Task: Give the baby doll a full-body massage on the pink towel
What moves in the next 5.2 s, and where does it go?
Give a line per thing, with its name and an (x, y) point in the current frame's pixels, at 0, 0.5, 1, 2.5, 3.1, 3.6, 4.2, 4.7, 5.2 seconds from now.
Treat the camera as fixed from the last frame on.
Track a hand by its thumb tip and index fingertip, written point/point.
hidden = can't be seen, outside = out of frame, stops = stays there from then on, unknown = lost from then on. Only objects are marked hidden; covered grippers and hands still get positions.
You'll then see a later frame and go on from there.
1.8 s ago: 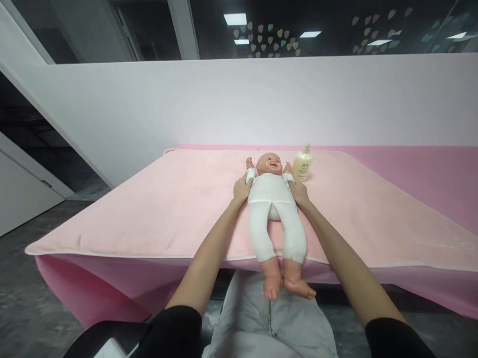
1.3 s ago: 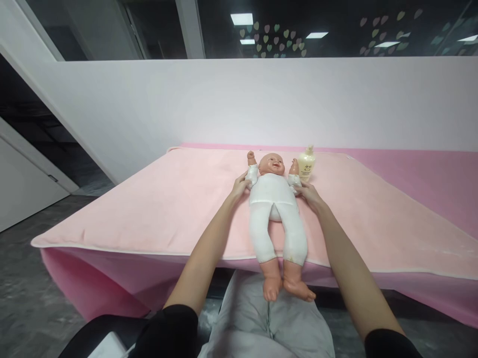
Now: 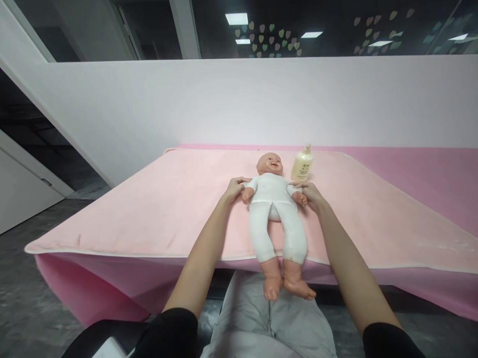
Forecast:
left hand: (250, 187)/(251, 182) (253, 179)/(249, 185) (249, 187)/(251, 182) (254, 182)/(252, 184) (254, 182)/(252, 185) (251, 187)/(251, 183) (233, 178)/(225, 174) (263, 249)/(265, 235) (239, 249)/(247, 236)
right hand: (295, 191)/(294, 188) (290, 183)/(288, 182) (295, 192)/(292, 187) (291, 190)/(289, 187) (291, 190)/(290, 187) (294, 192)/(293, 187) (306, 183)/(310, 180) (314, 175)/(309, 176) (310, 174)/(312, 168)

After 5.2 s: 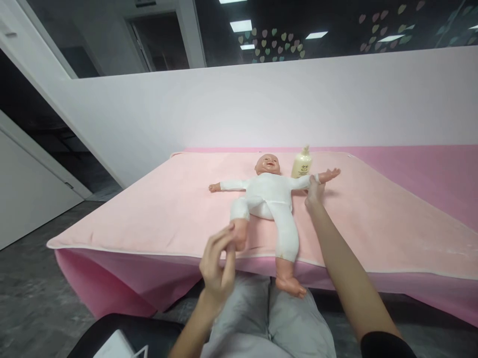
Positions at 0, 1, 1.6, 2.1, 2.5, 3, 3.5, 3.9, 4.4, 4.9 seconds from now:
left hand: (230, 248)/(237, 235) (241, 256)/(231, 246) (258, 167)/(260, 180) (232, 223)/(238, 236) (252, 163)/(254, 174) (237, 205)/(246, 227) (267, 192)/(266, 209) (239, 179)/(241, 197) (242, 187)/(244, 205) (258, 173)/(257, 188)

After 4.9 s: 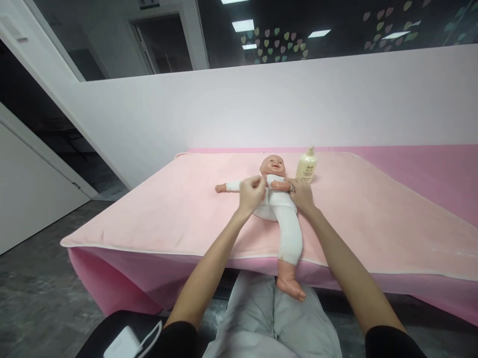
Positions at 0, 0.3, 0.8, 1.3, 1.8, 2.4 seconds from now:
left hand: (265, 175)/(264, 190) (261, 192)/(261, 211) (259, 166)/(260, 181) (249, 217)/(251, 240) (261, 177)/(263, 190) (262, 171)/(265, 184)
right hand: (293, 190)/(287, 180) (296, 183)/(300, 177) (290, 190)/(285, 182) (299, 181)/(302, 182) (291, 187)/(291, 178) (291, 191)/(285, 181)

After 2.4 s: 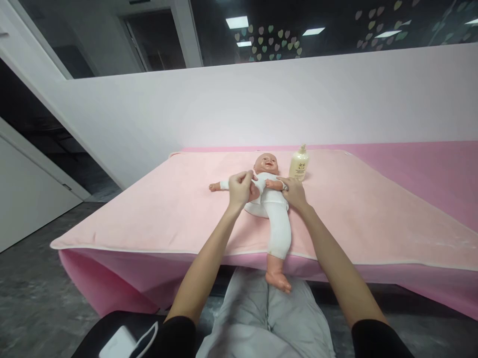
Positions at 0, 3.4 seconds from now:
left hand: (253, 169)/(256, 182) (247, 180)/(245, 168)
right hand: (284, 189)/(278, 178) (300, 213)/(305, 223)

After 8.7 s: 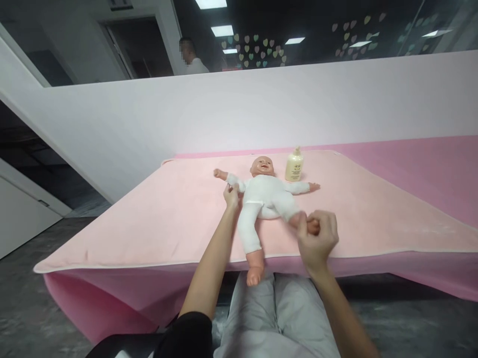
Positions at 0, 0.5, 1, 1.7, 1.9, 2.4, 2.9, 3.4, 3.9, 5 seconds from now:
left hand: (237, 184)/(237, 181) (237, 183)/(236, 182) (248, 187)/(244, 180) (248, 187)/(243, 180) (239, 184)/(239, 186) (239, 183)/(235, 182) (221, 180)/(217, 180) (205, 185)/(209, 180) (210, 183)/(212, 180) (216, 182)/(214, 182)
right hand: (302, 216)/(305, 225) (298, 231)/(299, 241) (279, 192)/(279, 197) (280, 200)/(284, 207) (308, 245)/(313, 254) (319, 224)/(313, 221) (306, 180)/(304, 175) (324, 184)/(318, 181) (314, 183)/(316, 181) (311, 184)/(315, 181)

